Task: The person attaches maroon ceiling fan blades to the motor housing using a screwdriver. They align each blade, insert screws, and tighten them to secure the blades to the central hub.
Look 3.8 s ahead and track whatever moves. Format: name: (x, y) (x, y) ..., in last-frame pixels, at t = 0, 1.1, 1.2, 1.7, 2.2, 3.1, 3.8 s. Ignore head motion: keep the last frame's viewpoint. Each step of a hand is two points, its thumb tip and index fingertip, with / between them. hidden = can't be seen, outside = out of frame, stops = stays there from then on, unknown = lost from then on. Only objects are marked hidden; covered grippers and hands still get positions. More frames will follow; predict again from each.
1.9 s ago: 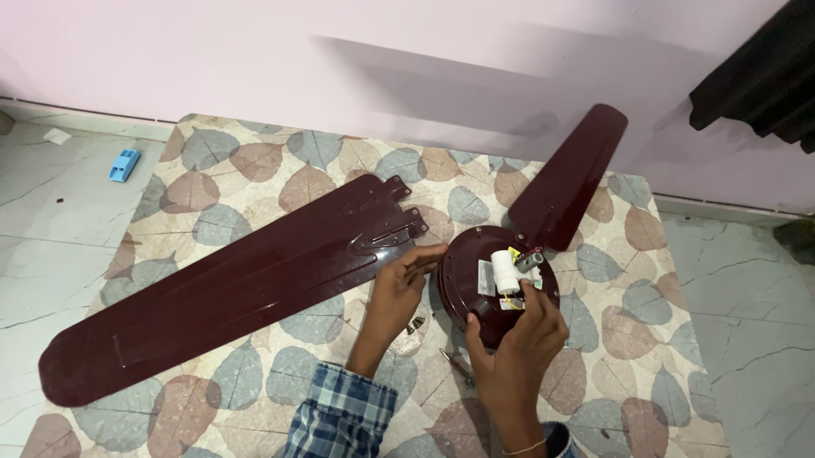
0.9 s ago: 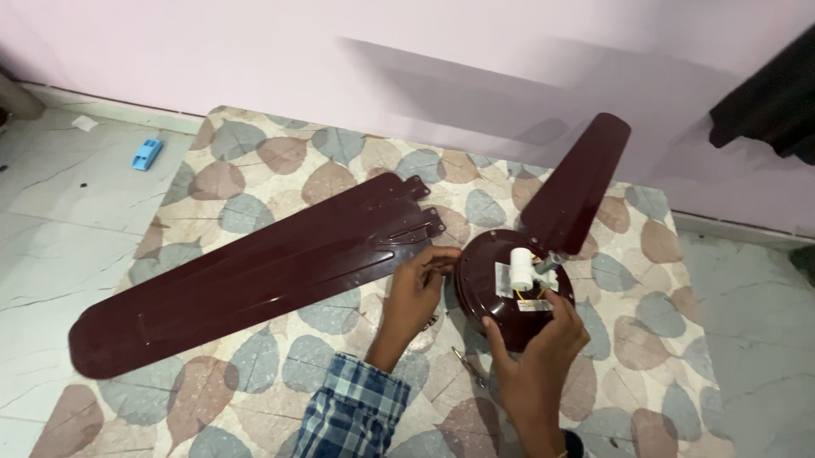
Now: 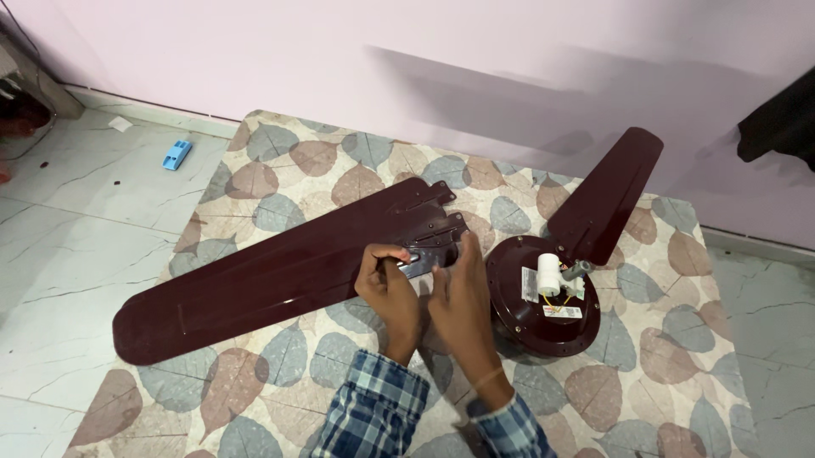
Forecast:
maroon fan blade: (290, 274) (293, 268) (294, 271) (318, 233) (296, 181) (300, 190) (299, 207)
small screwdriver: (485, 369) (485, 369) (485, 369) (491, 381) (499, 394) hidden hidden
left hand: (391, 256)/(403, 255) (439, 282)/(452, 277) (436, 276)/(432, 262) (424, 263)/(412, 248) (431, 252)/(416, 236) (434, 260)/(420, 247) (409, 248)/(391, 232)
right hand: (435, 268)/(466, 232) (444, 206)/(460, 177) (446, 211)/(457, 186) (462, 257)/(486, 235) (506, 404)/(509, 390) (463, 357)/(451, 329) (467, 365)/(460, 342)

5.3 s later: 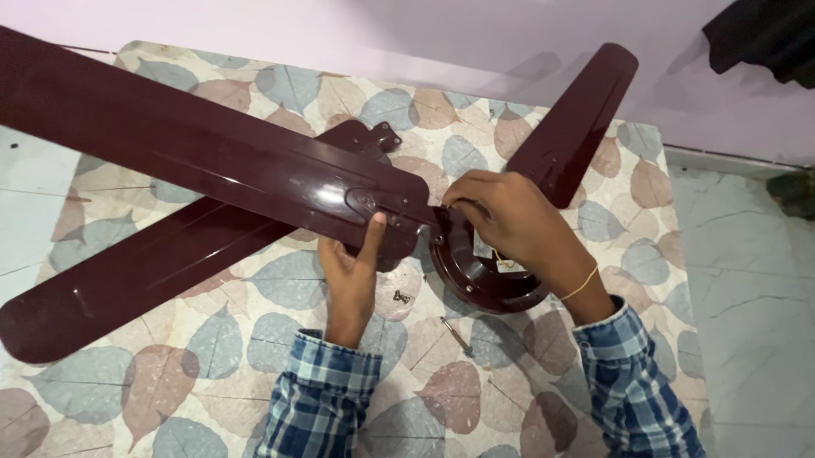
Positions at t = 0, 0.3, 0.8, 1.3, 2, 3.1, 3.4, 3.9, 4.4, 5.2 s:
maroon fan blade: (216, 150) (219, 148) (210, 149) (211, 149) (212, 149) (208, 179) (204, 176) (205, 173) (202, 173) (195, 174)
small screwdriver: (456, 336) (456, 336) (456, 336) (456, 336) (456, 336) (464, 338) (518, 217) (469, 188) (456, 190) (447, 197)
right hand: (449, 207)/(440, 199) (455, 205)/(446, 202) (450, 204)/(442, 204) (452, 209)/(441, 209) (441, 213)/(447, 213) (469, 340)/(473, 329) (498, 240)/(499, 225) (463, 192)/(469, 180) (447, 188)/(456, 179) (440, 193)/(462, 187)

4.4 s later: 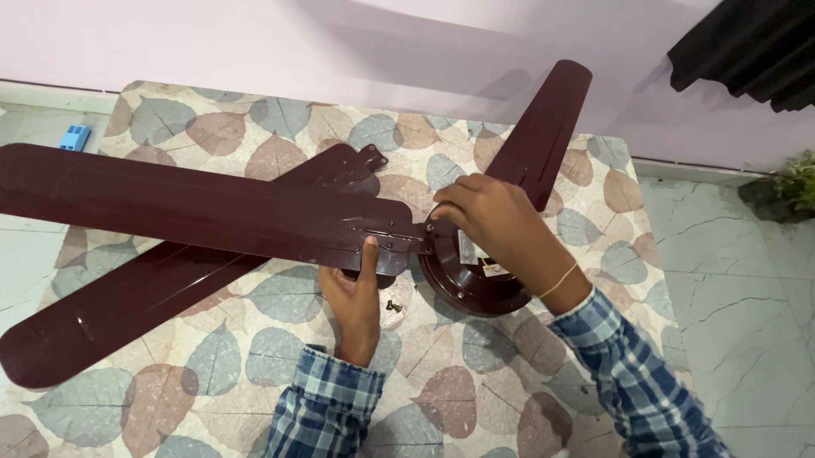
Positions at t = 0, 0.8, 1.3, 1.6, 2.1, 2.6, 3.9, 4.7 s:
maroon fan blade: (204, 207) (197, 209) (207, 217) (206, 211) (202, 209) (207, 212) (222, 210) (212, 210)
right hand: (433, 213)/(441, 205) (426, 218)/(446, 212) (420, 212)/(426, 198) (421, 227)/(425, 215) (437, 230)/(450, 217) (419, 213)/(458, 220) (446, 223)/(439, 202) (409, 214)/(436, 207)

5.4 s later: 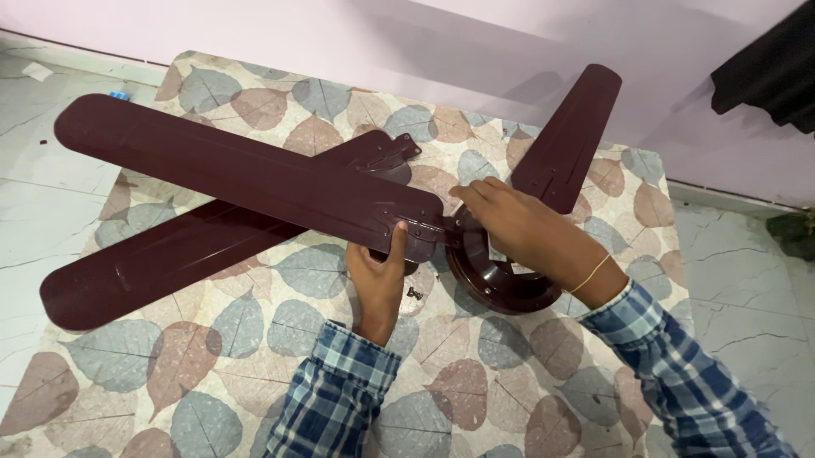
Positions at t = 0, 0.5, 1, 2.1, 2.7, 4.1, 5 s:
maroon fan blade: (252, 176) (247, 176) (237, 178) (233, 176) (222, 172) (232, 180) (238, 178)
right hand: (481, 216)/(456, 185) (472, 212)/(480, 199) (456, 211)/(489, 217) (481, 220)/(470, 208) (475, 220)/(473, 218) (468, 217)/(469, 213) (466, 213)/(480, 215)

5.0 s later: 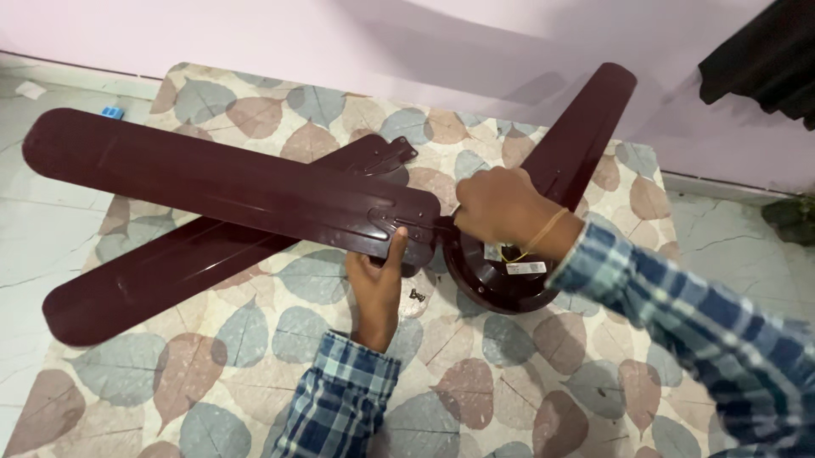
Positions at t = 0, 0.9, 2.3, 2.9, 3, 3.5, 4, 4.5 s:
maroon fan blade: (236, 188) (249, 193) (264, 200) (271, 197) (270, 198) (275, 193) (260, 192) (264, 190)
small screwdriver: (460, 210) hidden (449, 339) stops
right hand: (467, 212)/(482, 213) (438, 325)/(445, 314) (460, 229)/(462, 230) (462, 237)/(463, 232) (461, 239)/(461, 234) (456, 242)/(461, 238) (459, 246)/(462, 241) (451, 245)/(462, 238)

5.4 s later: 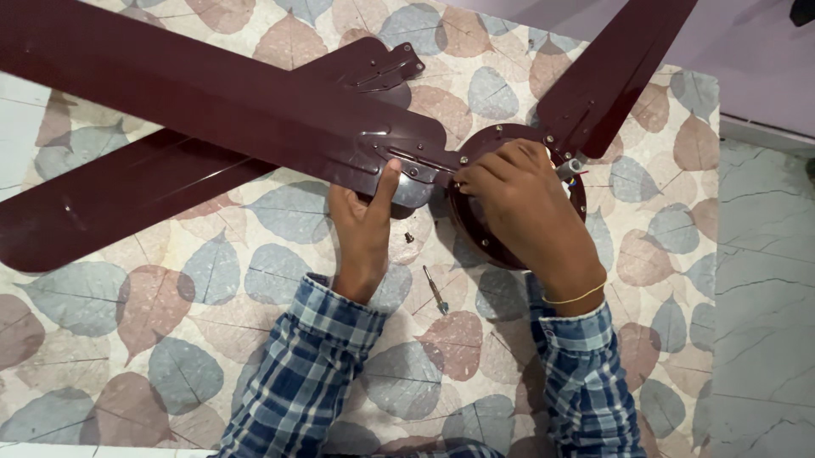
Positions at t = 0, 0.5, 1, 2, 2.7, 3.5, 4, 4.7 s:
maroon fan blade: (219, 102) (219, 113) (216, 112) (212, 114) (218, 95) (228, 75) (226, 74) (213, 72)
small metal screw: (458, 186) (456, 180) (459, 182) (451, 178) (541, 144) (469, 166) (460, 175) (457, 176)
left hand: (396, 165)/(387, 156) (396, 168)/(385, 157) (396, 168)/(382, 155) (395, 168)/(385, 158) (399, 164)/(389, 148) (398, 153)/(385, 138) (398, 151)/(391, 139) (396, 151)/(386, 134)
right hand: (470, 188)/(464, 177) (474, 183)/(461, 173) (465, 187)/(465, 175) (447, 185)/(462, 174) (536, 140)/(541, 138) (475, 169)/(477, 158) (474, 174)/(462, 165) (473, 180)/(465, 173)

